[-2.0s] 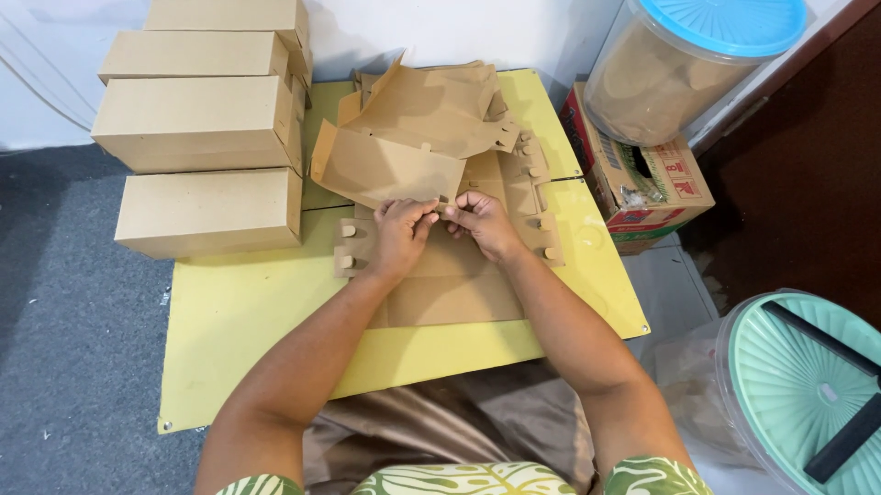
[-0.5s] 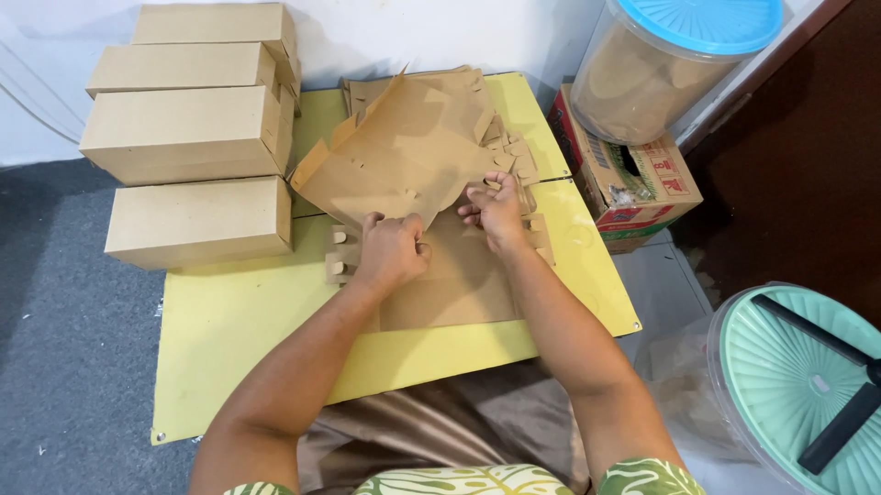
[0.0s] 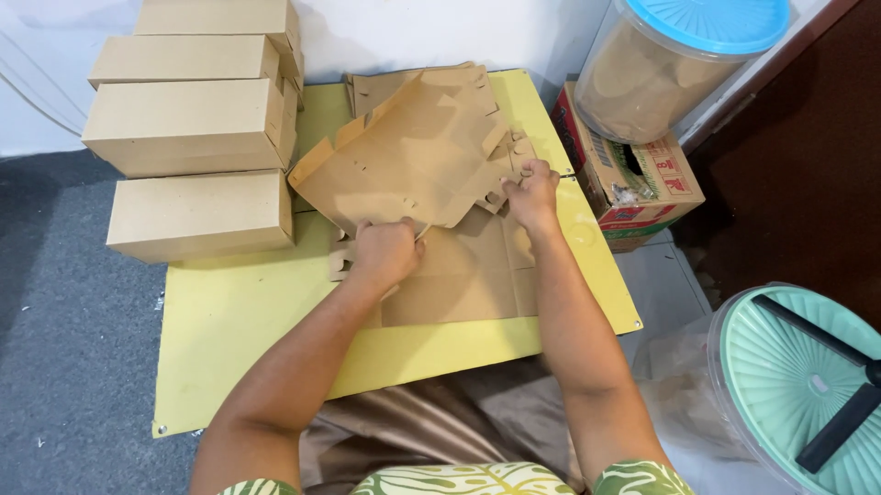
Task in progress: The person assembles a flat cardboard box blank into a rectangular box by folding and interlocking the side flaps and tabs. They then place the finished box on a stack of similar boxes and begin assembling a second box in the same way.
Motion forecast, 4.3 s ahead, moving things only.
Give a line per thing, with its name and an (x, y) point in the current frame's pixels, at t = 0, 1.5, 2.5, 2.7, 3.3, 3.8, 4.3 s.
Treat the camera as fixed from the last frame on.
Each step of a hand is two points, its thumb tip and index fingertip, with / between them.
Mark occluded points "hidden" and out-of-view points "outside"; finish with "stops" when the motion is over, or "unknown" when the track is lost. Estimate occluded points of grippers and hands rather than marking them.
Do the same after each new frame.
left hand: (421, 242)/(406, 241) (438, 200)/(433, 204) (438, 192)/(440, 193) (437, 193)/(442, 195) (443, 193)/(442, 191) stops
right hand: (500, 185)/(524, 169) (472, 182)/(482, 169) (456, 196)/(465, 182) stops

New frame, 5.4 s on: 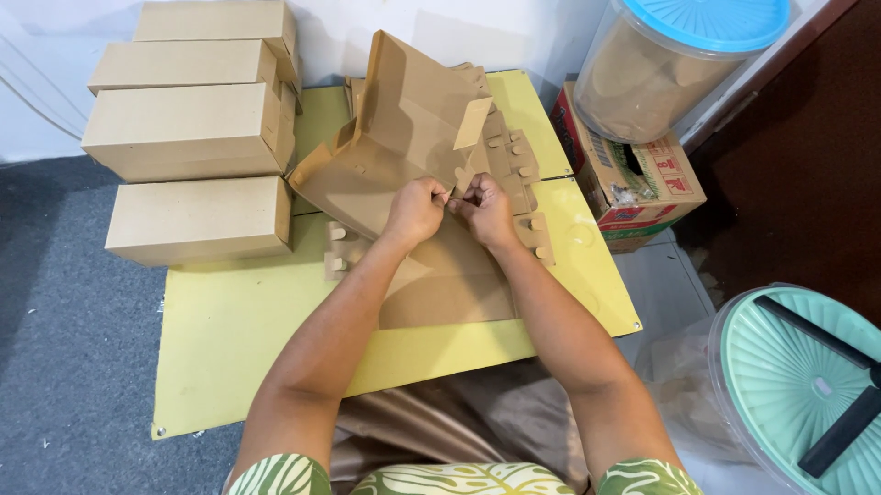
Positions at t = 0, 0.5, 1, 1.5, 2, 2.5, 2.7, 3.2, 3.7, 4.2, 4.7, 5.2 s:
brown cardboard folding box with tabs: (398, 147) (396, 146) (396, 146) (402, 147) (403, 152) (394, 156) (387, 158) (377, 158) (384, 162) stops
left hand: (446, 197)/(447, 197) (442, 195)/(444, 193) (447, 197)/(447, 193) (445, 200)/(449, 204) (451, 212)/(450, 212) (458, 172)/(452, 143) (461, 165)/(455, 136) (441, 173)/(442, 165) (448, 188)/(449, 188) (445, 187)/(448, 187) (448, 186)/(448, 184) (454, 195)/(455, 195)
right hand: (448, 203)/(461, 189) (448, 204)/(461, 188) (448, 204)/(460, 192) (445, 208)/(458, 196) (453, 195)/(471, 188) (454, 206)/(461, 204) (441, 217)/(451, 212) (460, 194)/(466, 195) stops

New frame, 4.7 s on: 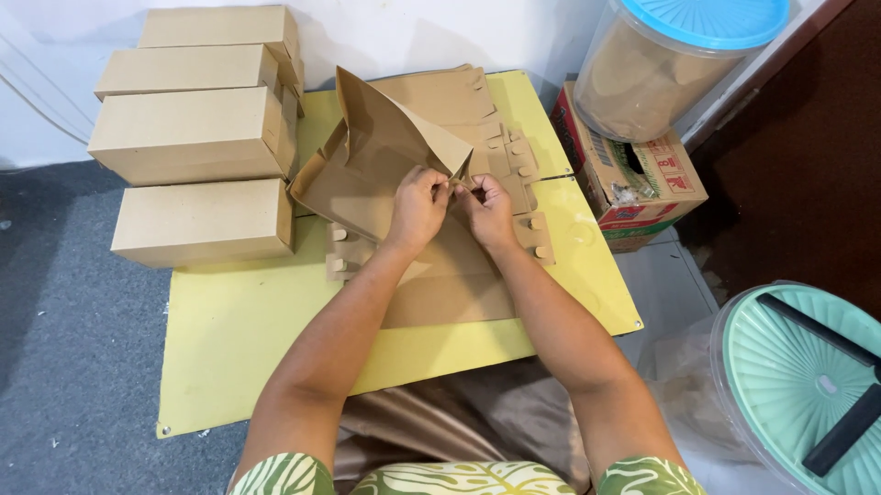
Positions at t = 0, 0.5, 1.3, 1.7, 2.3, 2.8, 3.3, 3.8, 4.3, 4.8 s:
brown cardboard folding box with tabs: (381, 161) (384, 165) (382, 163) (382, 164) (393, 166) (410, 172) (406, 184) (414, 193) (423, 191) (428, 175)
left hand: (445, 185)/(444, 183) (451, 193)/(452, 193) (445, 190)/(449, 181) (446, 193)/(454, 185) (453, 202)/(460, 190) (401, 162)/(392, 148) (350, 143)/(348, 145) (374, 144)/(352, 134) (353, 184)/(338, 170) (348, 149)/(326, 153)
right hand: (454, 185)/(459, 186) (456, 186)/(462, 189) (453, 188)/(458, 187) (458, 189)/(461, 188) (454, 190)/(486, 163) (461, 191)/(483, 153) (472, 191)/(484, 151) (479, 185)/(485, 154) (493, 173)/(499, 150) (512, 156)/(517, 148)

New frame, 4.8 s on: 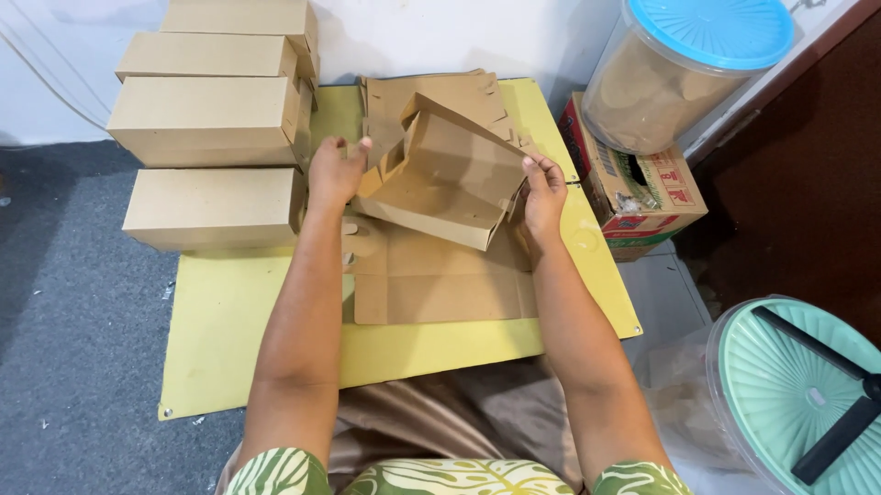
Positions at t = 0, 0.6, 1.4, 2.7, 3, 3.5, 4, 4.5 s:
brown cardboard folding box with tabs: (445, 173) (469, 112) (447, 155) (454, 144) (452, 141) (463, 132) stops
left hand: (368, 144)/(345, 146) (459, 152)/(411, 132) (366, 150)/(368, 153) (500, 228)/(486, 221) (484, 221)/(477, 224) (442, 211)/(433, 218) (465, 192)/(461, 197) (470, 187)/(464, 190)
right hand: (528, 159)/(533, 153) (497, 165)/(523, 170) (555, 147)/(554, 154) (504, 182)/(504, 186) (518, 182)/(518, 184) (523, 175)/(523, 178) (488, 192)/(493, 198) (479, 190)/(482, 198)

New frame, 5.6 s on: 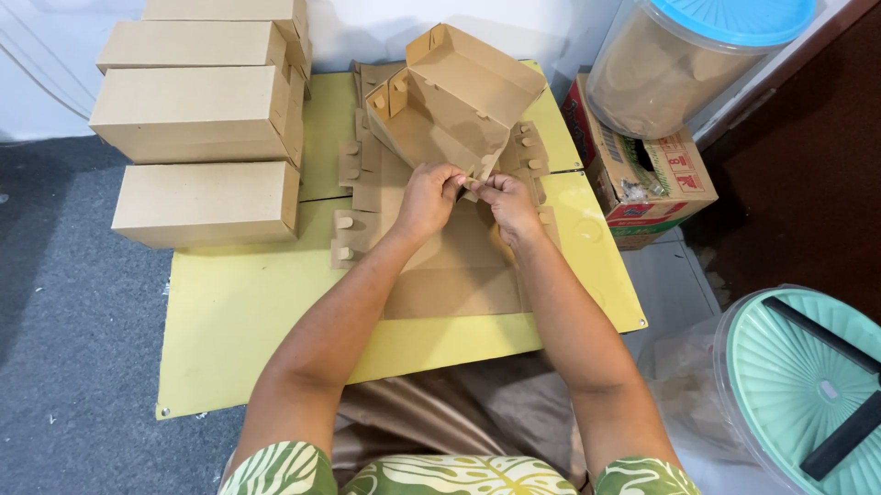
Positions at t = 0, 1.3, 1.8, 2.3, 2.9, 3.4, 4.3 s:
brown cardboard folding box with tabs: (452, 111) (437, 108) (444, 120) (446, 116) (445, 122) (446, 131) (433, 126)
left hand: (465, 178)/(465, 182) (468, 189)/(468, 181) (457, 192)/(452, 195) (454, 191)/(454, 189) (450, 191)/(449, 185) (458, 221)/(462, 221) (460, 223)/(464, 219)
right hand: (467, 183)/(474, 188) (464, 187)/(464, 185) (501, 158)/(500, 180) (478, 180)/(483, 186) (498, 174)/(495, 180) (509, 171)/(506, 176) (492, 172)/(494, 178)

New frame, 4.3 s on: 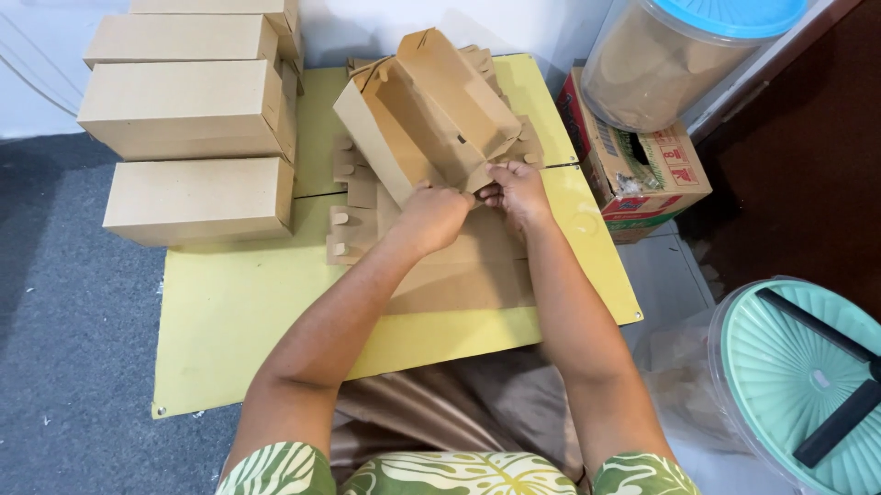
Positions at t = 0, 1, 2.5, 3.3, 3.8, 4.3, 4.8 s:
brown cardboard folding box with tabs: (428, 121) (426, 116) (433, 108) (439, 120) (445, 113) (448, 125) (457, 145)
left hand: (456, 217)/(460, 214) (444, 174)/(447, 177) (445, 185)/(452, 182) (474, 200)/(473, 187) (480, 200)/(482, 177) (373, 97)/(341, 58) (386, 115)/(384, 104)
right hand: (488, 167)/(490, 172) (442, 193)/(443, 186) (455, 177)/(456, 186) (496, 150)/(499, 158) (515, 149)/(511, 160) (528, 147)/(518, 141) (538, 144)/(535, 131)

